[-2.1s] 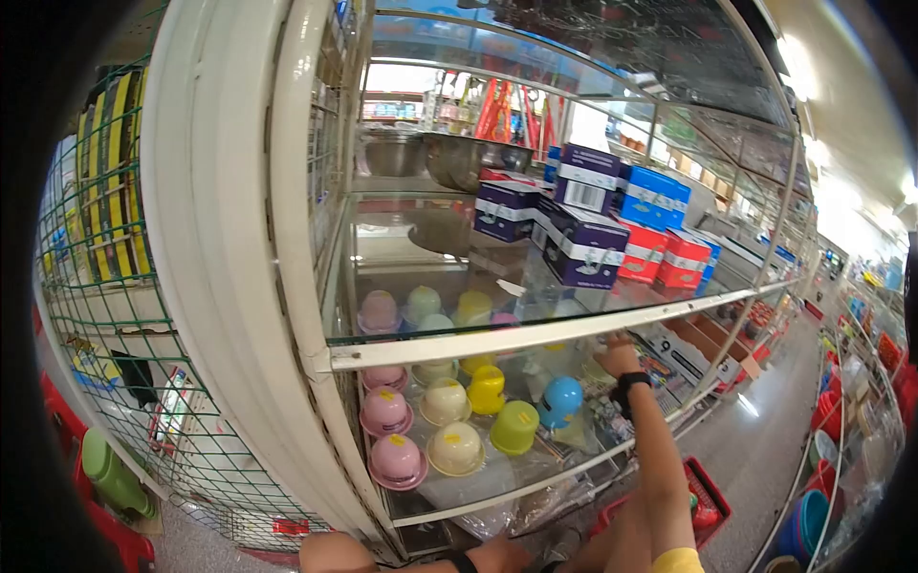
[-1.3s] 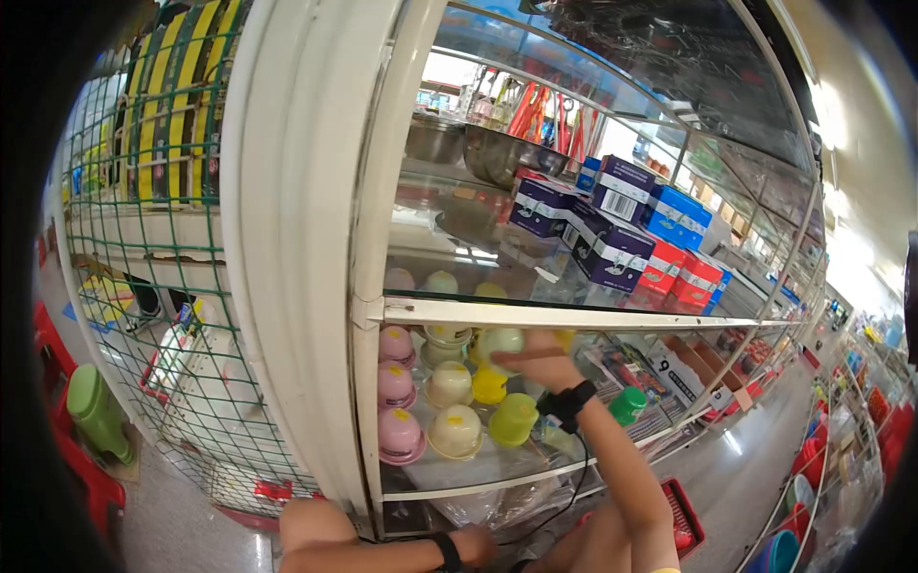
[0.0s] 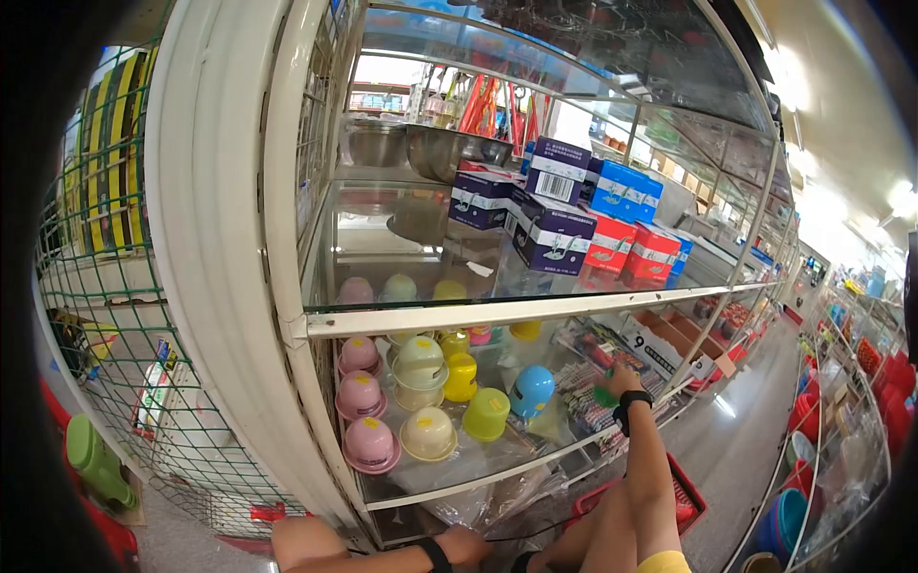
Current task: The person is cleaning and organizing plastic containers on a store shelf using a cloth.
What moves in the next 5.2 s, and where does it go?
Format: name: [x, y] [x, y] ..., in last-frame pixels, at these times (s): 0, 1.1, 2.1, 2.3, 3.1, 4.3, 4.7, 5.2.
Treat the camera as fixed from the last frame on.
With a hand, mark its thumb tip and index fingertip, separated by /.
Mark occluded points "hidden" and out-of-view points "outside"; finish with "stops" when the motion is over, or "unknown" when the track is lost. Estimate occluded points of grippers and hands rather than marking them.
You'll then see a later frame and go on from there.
blue dome lid: [534, 385] [534, 385] [534, 385] [534, 385] [534, 385] [534, 385] [519, 373] [519, 376]
clear blue container base: [525, 408] [525, 408] [525, 408] [525, 408] [525, 408] [525, 408] [532, 400] [540, 389]
green translucent container: [610, 390] [506, 354] [495, 351] stops
left hand: [479, 552]/[478, 548] [460, 545]/[456, 543] [461, 540]/[458, 536] [460, 542]/[459, 537] [473, 552]/[477, 542] [585, 455]/[578, 446] [573, 520]/[573, 505] [564, 510]/[567, 501]
right hand: [593, 380]/[611, 357] [501, 335]/[511, 315] [481, 329]/[493, 312] [476, 331]/[488, 314] [538, 327]/[545, 317] [609, 422]/[613, 403] [508, 392]/[533, 348] [519, 392]/[533, 352]

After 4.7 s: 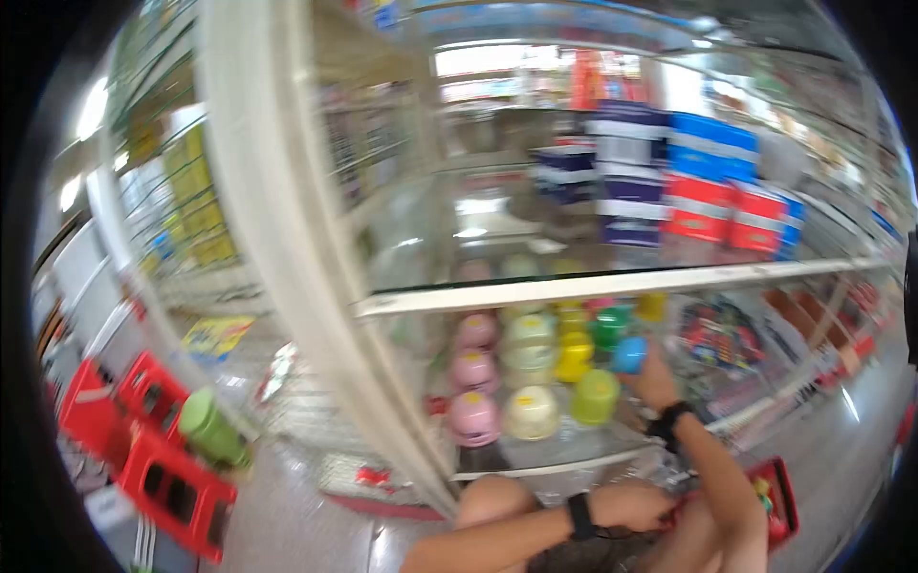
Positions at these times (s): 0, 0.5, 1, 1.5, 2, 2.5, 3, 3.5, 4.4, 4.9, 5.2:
blue dome lid: [630, 355] [634, 358] [671, 342] [654, 355] [642, 356] [641, 361] [640, 362] [641, 362] [642, 361] [637, 366] [649, 357]
clear blue container base: [635, 378] [645, 371] [657, 363] [642, 377] [630, 381] [629, 383] [628, 384] [631, 385] [632, 385] [627, 389] [638, 378]
left hand: [653, 523]/[659, 506] [647, 510]/[654, 500] [623, 538]/[632, 518] [613, 541]/[632, 519] [612, 543]/[632, 521] [607, 545]/[623, 525] [605, 547]/[613, 530] [602, 549]/[616, 529] [598, 550]/[618, 533] [588, 550]/[604, 535] [588, 545]/[599, 530]
right hand: [619, 375]/[648, 329] [630, 376]/[647, 333] [655, 368]/[686, 327] [642, 370]/[675, 345] [630, 374]/[660, 349] [630, 385]/[662, 353] [630, 383]/[659, 352] [629, 385]/[661, 350] [635, 377]/[650, 334] [633, 381]/[649, 337] [641, 370]/[666, 330]

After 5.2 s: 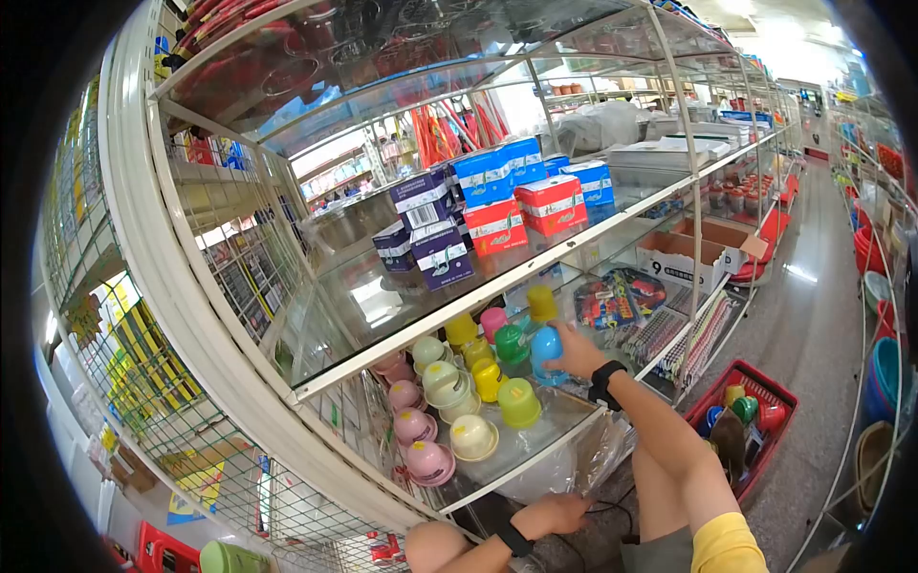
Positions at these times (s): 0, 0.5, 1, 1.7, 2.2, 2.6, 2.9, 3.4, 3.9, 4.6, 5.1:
blue dome lid: [546, 347] [581, 327] [591, 336] [594, 337] [594, 337] [594, 337] [594, 337] [563, 325] [532, 354] [538, 358] [538, 358]
left hand: [584, 517]/[589, 502] [580, 524]/[586, 503] [577, 532]/[585, 510] [573, 551]/[580, 532] [576, 554]/[583, 536] [574, 558]/[584, 540] [574, 555]/[582, 537] [577, 551]/[587, 530] [576, 551]/[583, 533] [577, 555]/[587, 535] [573, 562]/[583, 546]
right hand: [546, 360]/[553, 319] [579, 343]/[595, 303] [589, 353]/[603, 312] [553, 381]/[545, 338] [556, 380]/[538, 346] [557, 374]/[536, 346] [561, 374]/[540, 341] [559, 333]/[565, 301] [529, 365]/[529, 331] [717, 351]/[722, 342] [693, 464]/[702, 435]

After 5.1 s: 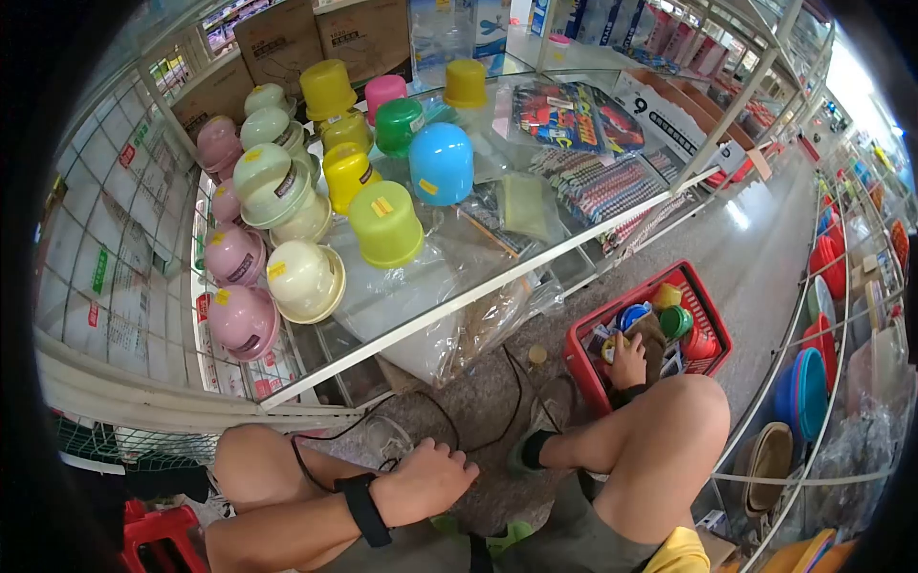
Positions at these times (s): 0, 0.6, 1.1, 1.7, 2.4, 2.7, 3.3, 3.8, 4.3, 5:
yellow lidded jar with barcode: [612, 348] [716, 329] [810, 543] [353, 559] [291, 401] hidden hidden [301, 518] hidden hidden
brown cloth: [647, 344] [659, 346] [717, 361] [586, 427] [555, 364] [485, 479] [515, 476] [569, 364] [454, 524] outside
left hand: [451, 489]/[464, 466] [471, 474]/[478, 452] [493, 472]/[508, 436] [575, 421]/[437, 243] [480, 371]/[392, 207] [520, 428]/[491, 293] [497, 444]/[487, 318] [414, 445]/[386, 258] [540, 419]/[445, 273] [576, 476]/[572, 390]
right hand: [604, 362]/[624, 332] [722, 303]/[740, 301] [769, 321]/[796, 279] [603, 221]/[496, 204] [636, 287]/[669, 197] [507, 454]/[479, 405] [578, 320]/[553, 281] [612, 254]/[598, 247] [593, 275]/[503, 270] outside/[376, 518]

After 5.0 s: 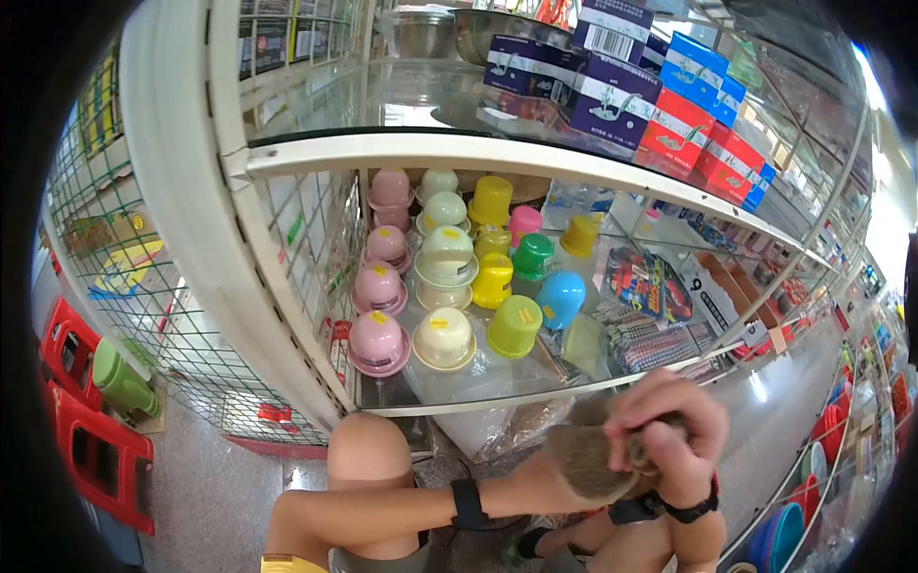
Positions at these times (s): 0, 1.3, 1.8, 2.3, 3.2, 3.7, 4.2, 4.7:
yellow lidded jar with barcode: hidden [617, 400] [609, 409] [604, 395] [618, 408] [615, 428] [587, 429] [552, 346]
brown cloth: [602, 458] [601, 431] [657, 438] [611, 457] [710, 412] [706, 403] [631, 456] [631, 456]
left hand: [614, 503]/[618, 456] [613, 426]/[574, 347] [617, 425]/[572, 360] [604, 406]/[576, 359] [622, 434]/[591, 351] [627, 450]/[597, 367] [599, 451]/[565, 370] [542, 366]/[514, 314]
right hand: [647, 428]/[626, 413] [594, 442]/[576, 441] [626, 454]/[661, 396] [621, 426]/[638, 403] [773, 392]/[768, 376] [742, 386]/[741, 378] [742, 384]/[747, 355] [552, 374]/[592, 294]

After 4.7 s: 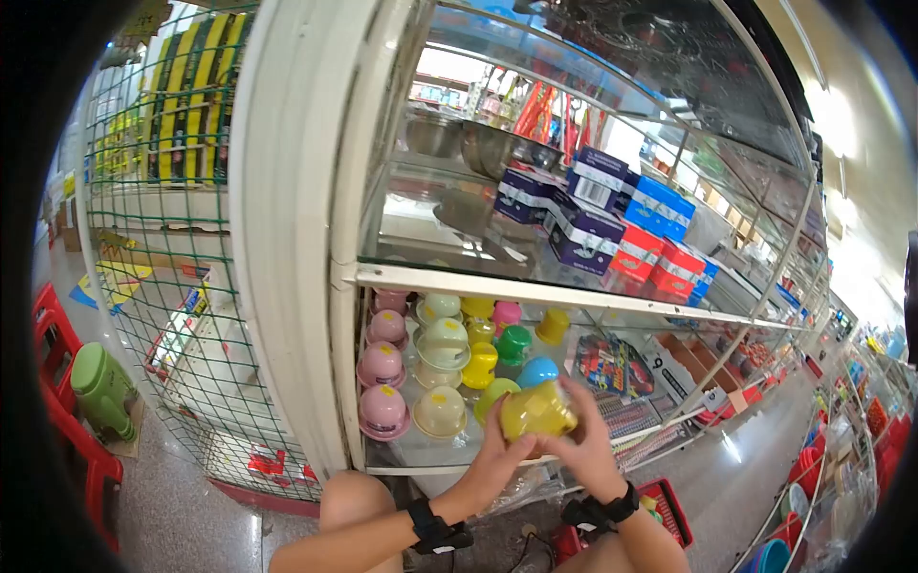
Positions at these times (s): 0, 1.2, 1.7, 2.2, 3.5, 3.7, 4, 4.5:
yellow lidded jar with barcode: [538, 413] hidden hidden [494, 305] stops
left hand: [529, 429]/[505, 391] [556, 450]/[546, 416] [569, 460]/[566, 419] [559, 475]/[567, 452] [528, 495]/[524, 477] [526, 504]/[531, 477] [520, 503]/[535, 468] [508, 510]/[523, 485]
right hand: [536, 435]/[566, 375] [473, 314]/[489, 305] [508, 313]/[514, 302] [529, 323]/[535, 311] [535, 294]/[541, 277] [565, 326]/[572, 312] [554, 328]/[566, 302] [551, 327]/[559, 316]

